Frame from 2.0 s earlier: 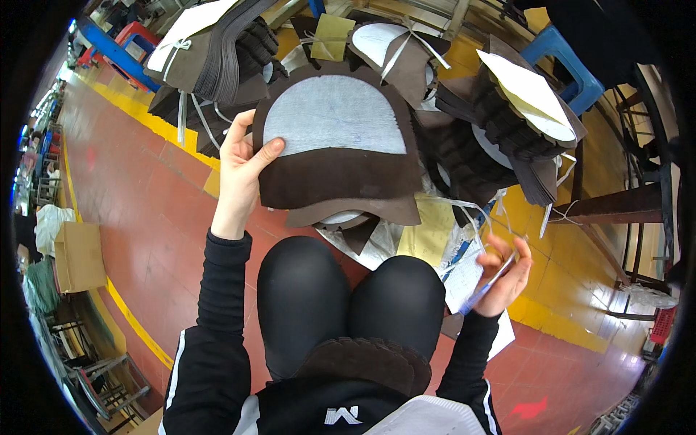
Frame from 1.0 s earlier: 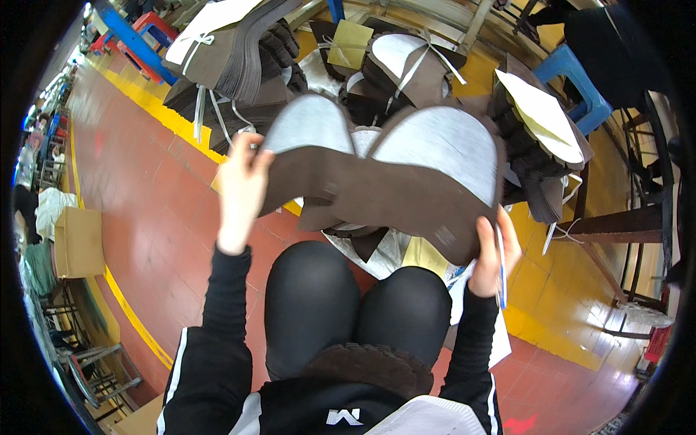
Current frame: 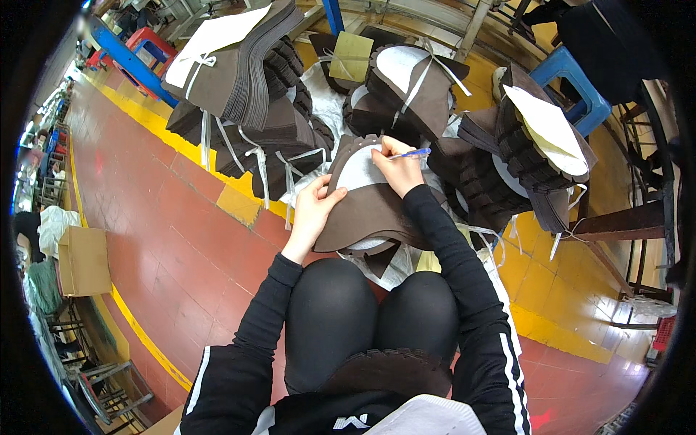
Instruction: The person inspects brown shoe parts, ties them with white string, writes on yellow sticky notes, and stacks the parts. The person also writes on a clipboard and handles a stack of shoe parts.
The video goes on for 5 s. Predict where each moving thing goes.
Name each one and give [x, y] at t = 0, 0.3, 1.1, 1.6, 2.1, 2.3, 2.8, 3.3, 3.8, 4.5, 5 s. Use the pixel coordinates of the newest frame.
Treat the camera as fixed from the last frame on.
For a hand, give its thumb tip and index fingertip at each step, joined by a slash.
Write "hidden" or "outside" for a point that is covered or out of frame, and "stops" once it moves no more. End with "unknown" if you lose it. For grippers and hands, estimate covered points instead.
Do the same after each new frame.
stack of brown shoe parts: [368, 196] [367, 196] [370, 197] [378, 199] [379, 201] [373, 199] [363, 169] [370, 194] [348, 190] [353, 173] [382, 157]
blue and white pen: [408, 154] [413, 156] [419, 159] [438, 257] [448, 273] stops
white string: [484, 234] [484, 234] [484, 234] [484, 234] [484, 234] [484, 234] [484, 234] [484, 234] [464, 228] [452, 214] [426, 214]
left hand: [343, 190]/[341, 179] [343, 192]/[340, 183] [341, 191]/[340, 182] [343, 216]/[310, 182] [340, 207]/[319, 188] [330, 199]/[315, 190] [304, 183]/[292, 151] [327, 203]/[322, 170] [281, 198]/[279, 172] [286, 175]/[292, 159] [342, 166]/[332, 139]
right hand: [371, 149]/[389, 159] [373, 159]/[389, 164] [388, 143]/[400, 152] [428, 274]/[438, 271] [451, 226]/[445, 225] [424, 217]/[412, 232] [422, 209]/[429, 182] [395, 213]/[407, 183] [483, 232]/[484, 225] [461, 224]/[458, 218] [465, 283]/[460, 267]

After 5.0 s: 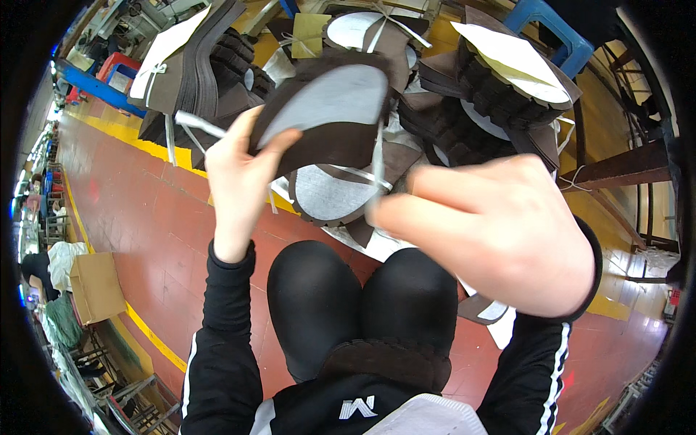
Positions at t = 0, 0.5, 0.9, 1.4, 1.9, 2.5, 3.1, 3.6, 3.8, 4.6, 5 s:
stack of brown shoe parts: [326, 114] [386, 171] [303, 162] [277, 118] [326, 166] [326, 161] [327, 162] [332, 165] [313, 164] stops
white string: [378, 163] [411, 182] [355, 143] [357, 135] [359, 176] [361, 187] [358, 178] [359, 183] [349, 205] [334, 201] [327, 205]
left hand: [290, 131]/[278, 108] [336, 191]/[303, 123] [265, 160]/[268, 155] [277, 146]/[261, 119] [340, 225]/[355, 194] [345, 216]/[359, 196] [339, 221]/[360, 203] [334, 218]/[345, 212] [335, 213]/[346, 203] [323, 197]/[328, 195] [313, 200]/[319, 194]
right hand: [422, 230]/[407, 210] [343, 135]/[340, 139] [450, 152]/[454, 174] [408, 192]/[414, 190] [365, 240]/[368, 237] [359, 254]/[365, 248] [342, 235]/[349, 238] [337, 222]/[342, 224] [336, 194]/[339, 208] [338, 193]/[331, 185] [318, 195]/[320, 207]

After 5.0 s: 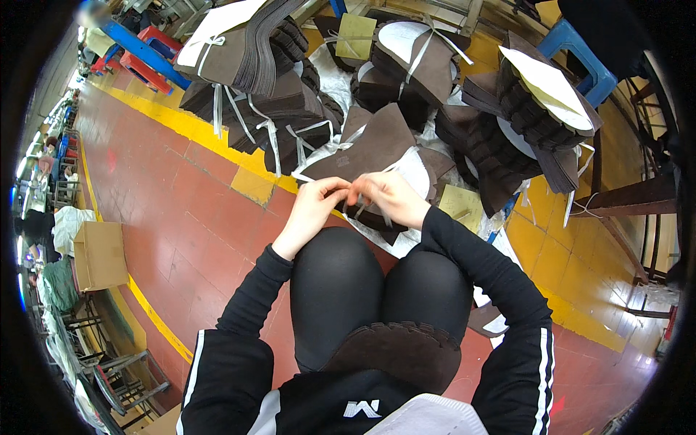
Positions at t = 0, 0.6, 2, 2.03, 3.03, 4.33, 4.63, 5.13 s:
white string: [360, 200] [367, 193] [368, 164] [367, 165] [368, 182] [386, 166] [386, 166] [376, 159]
left hand: [345, 194]/[352, 189] [351, 186]/[337, 195] [360, 170]/[361, 184] [359, 170]/[361, 183] [362, 180]/[368, 176] [369, 201]/[376, 179] [369, 205]/[374, 189] [366, 200]/[355, 182]
right hand: [354, 188]/[354, 201] [377, 161]/[386, 187] [371, 180]/[372, 179] [372, 181]/[373, 180] [372, 175]/[378, 171] [394, 219]/[392, 184] [396, 212]/[381, 178] [398, 201]/[389, 178]

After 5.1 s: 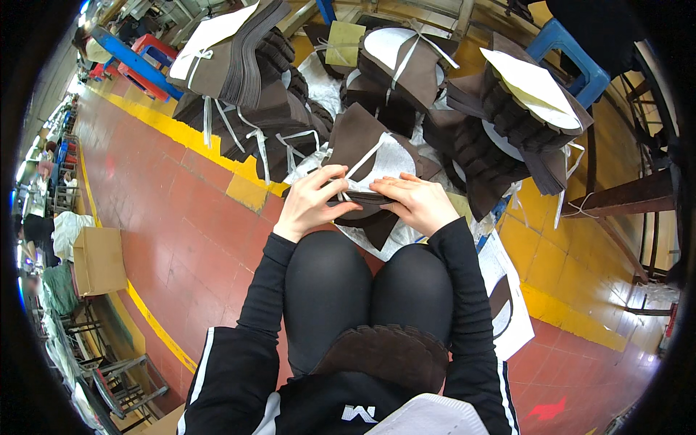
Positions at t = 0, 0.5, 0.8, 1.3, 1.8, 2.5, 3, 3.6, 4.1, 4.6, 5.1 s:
stack of brown shoe parts: [368, 161] [367, 152] [356, 156] [349, 159] [328, 136] stops
blue and white pen: hidden hidden [427, 233] [427, 233] [427, 233] [453, 241] [445, 235] [445, 182] [396, 139] [437, 149] [421, 153]
white string: [361, 165] [362, 157] [361, 156] [351, 197] stops
yellow note paper: [459, 207] [459, 207] [459, 207] [459, 207] [459, 207] [459, 207] [438, 218] [375, 162] [344, 148] [371, 143] [369, 146]
left hand: [353, 206]/[342, 188] [332, 191]/[346, 178] [341, 211]/[354, 190] [386, 177]/[387, 139] [383, 177]/[388, 145] [347, 189]/[352, 165] [354, 192]/[364, 174] [360, 169]/[360, 145] [337, 162]/[333, 141] [381, 172]/[386, 143] [371, 174]/[369, 149]
right hand: [385, 207]/[375, 184] [401, 201]/[402, 163] [426, 179]/[435, 150] [423, 174]/[431, 147] [449, 235]/[447, 220] [450, 251]/[456, 249] [448, 247]/[455, 244] [444, 136]/[428, 119] [355, 143]/[360, 144] [408, 124]/[419, 126] [377, 150]/[397, 156]

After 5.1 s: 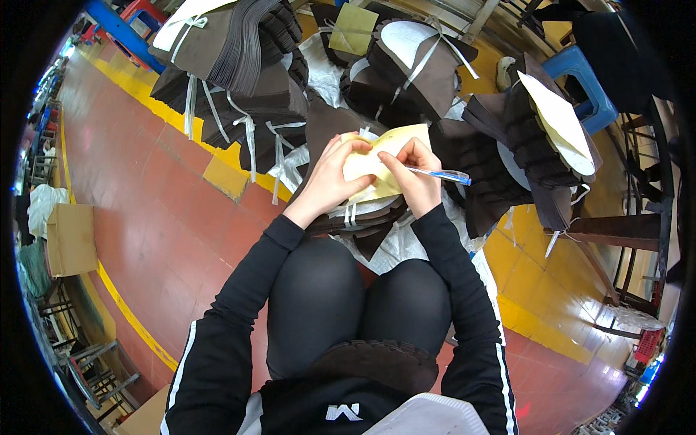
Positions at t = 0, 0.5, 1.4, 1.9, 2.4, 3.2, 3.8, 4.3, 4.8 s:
blue and white pen: [437, 174] [436, 179] [429, 165] [426, 166] [429, 165] [429, 162] [417, 171] [414, 174] [419, 168]
right hand: [381, 156]/[401, 166] [387, 152]/[405, 168] [390, 162]/[404, 171] [390, 168]/[402, 174] [394, 167]/[404, 173] [394, 168]/[404, 173] [380, 169]/[395, 175] stops

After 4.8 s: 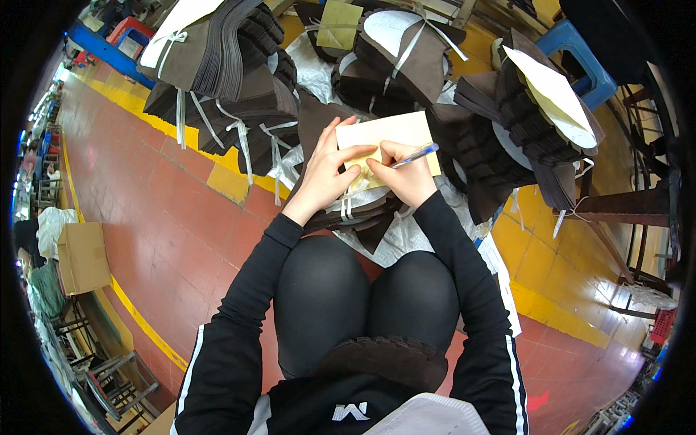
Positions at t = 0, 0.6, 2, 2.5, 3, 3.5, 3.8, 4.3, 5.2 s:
stack of brown shoe parts: [316, 130] [316, 130] [316, 130] [316, 130] [316, 130] [316, 130] [316, 130] [316, 130] [326, 164]
blue and white pen: [414, 157] [428, 154] [427, 153] [427, 151] [433, 152] [433, 150] [472, 181] [475, 233] [453, 228]
white string: [346, 206] [346, 206] [346, 206] [346, 206] [346, 206] [346, 206] [346, 206] [346, 206] [363, 183]
yellow note paper: [386, 148] [373, 149] [375, 150] [376, 150] [373, 152] [372, 151] [379, 151] [425, 167] [419, 252]
left hand: [355, 170]/[372, 150] [352, 163]/[361, 153] [356, 168]/[369, 160] [356, 168]/[370, 158] [356, 169]/[369, 159] [357, 168]/[370, 159] [357, 169]/[364, 158] [330, 178]/[321, 140] [322, 156]/[315, 142]
right hand: [375, 156]/[392, 164] [379, 150]/[397, 162] [384, 146]/[402, 157] [391, 151]/[406, 159] [393, 141]/[408, 152] [397, 141]/[412, 153] [455, 126]/[444, 121] [461, 191]/[463, 187] [413, 184]/[423, 145]

